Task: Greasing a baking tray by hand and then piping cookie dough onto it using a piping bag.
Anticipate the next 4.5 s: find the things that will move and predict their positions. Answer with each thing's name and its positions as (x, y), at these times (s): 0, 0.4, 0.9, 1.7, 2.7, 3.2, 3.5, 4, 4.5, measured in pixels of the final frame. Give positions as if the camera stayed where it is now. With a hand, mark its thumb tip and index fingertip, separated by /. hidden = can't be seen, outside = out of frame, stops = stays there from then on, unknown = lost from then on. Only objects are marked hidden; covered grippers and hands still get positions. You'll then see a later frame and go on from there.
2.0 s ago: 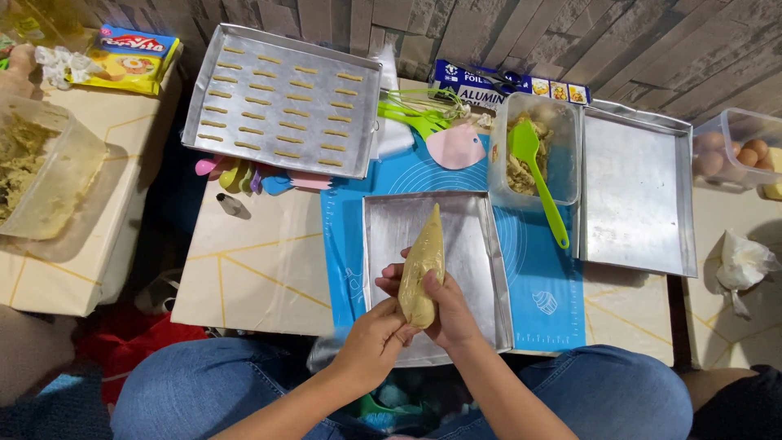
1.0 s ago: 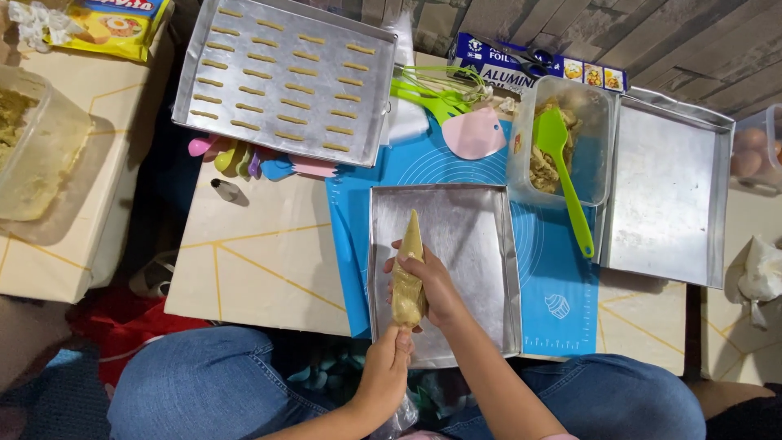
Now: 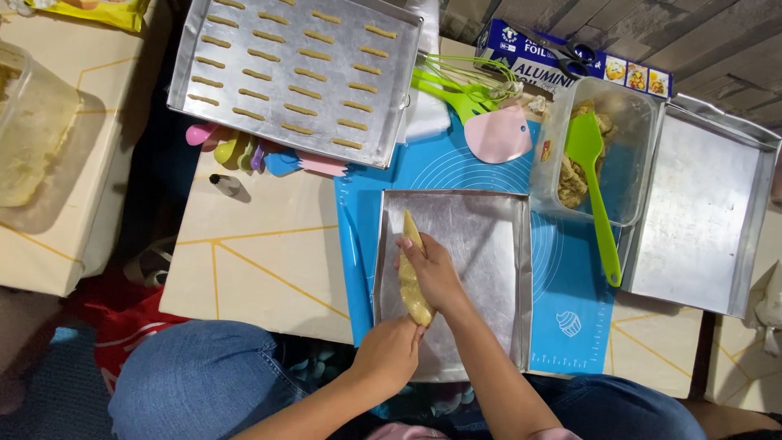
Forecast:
right hand: (406, 242)/(398, 242) (401, 239)/(397, 245) (401, 235)/(403, 246) (401, 235)/(406, 252) (403, 237)/(406, 254) (405, 239)/(407, 254) (404, 239)/(408, 257) stops

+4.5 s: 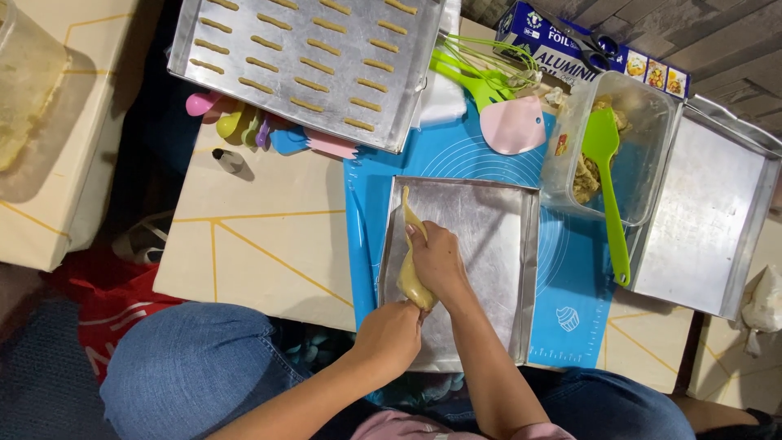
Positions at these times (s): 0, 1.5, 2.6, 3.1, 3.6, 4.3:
piping bag of cookie dough: (411, 259) (412, 263) (441, 263) (447, 260) (436, 246) (429, 243)
left hand: (415, 321)/(413, 324) (419, 322)/(414, 328) (435, 322)/(426, 333) (432, 316)/(428, 323) (435, 301)/(425, 308) (432, 295)/(420, 306)
right hand: (413, 230)/(414, 245) (413, 233)/(414, 251) (429, 265)/(432, 230) (441, 248)/(437, 240) (436, 221)/(433, 234) (430, 220)/(428, 233)

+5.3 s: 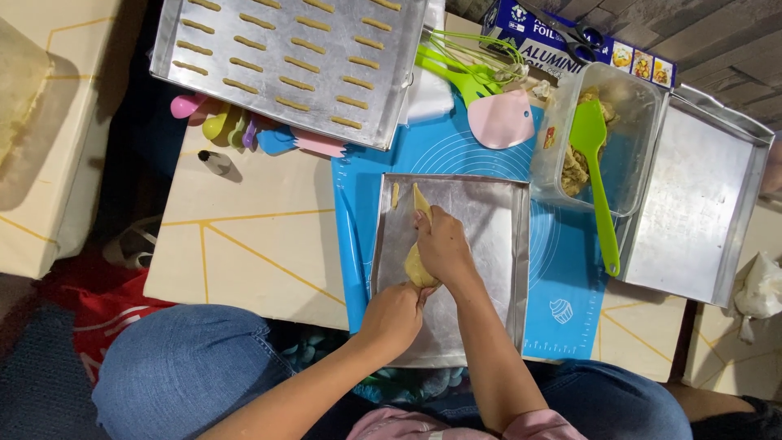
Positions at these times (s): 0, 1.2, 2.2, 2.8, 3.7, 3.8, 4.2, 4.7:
left hand: (420, 295)/(416, 309) (427, 294)/(415, 315) (427, 301)/(416, 319) stops
right hand: (421, 214)/(420, 230) (423, 218)/(418, 238) (422, 224)/(418, 244) stops

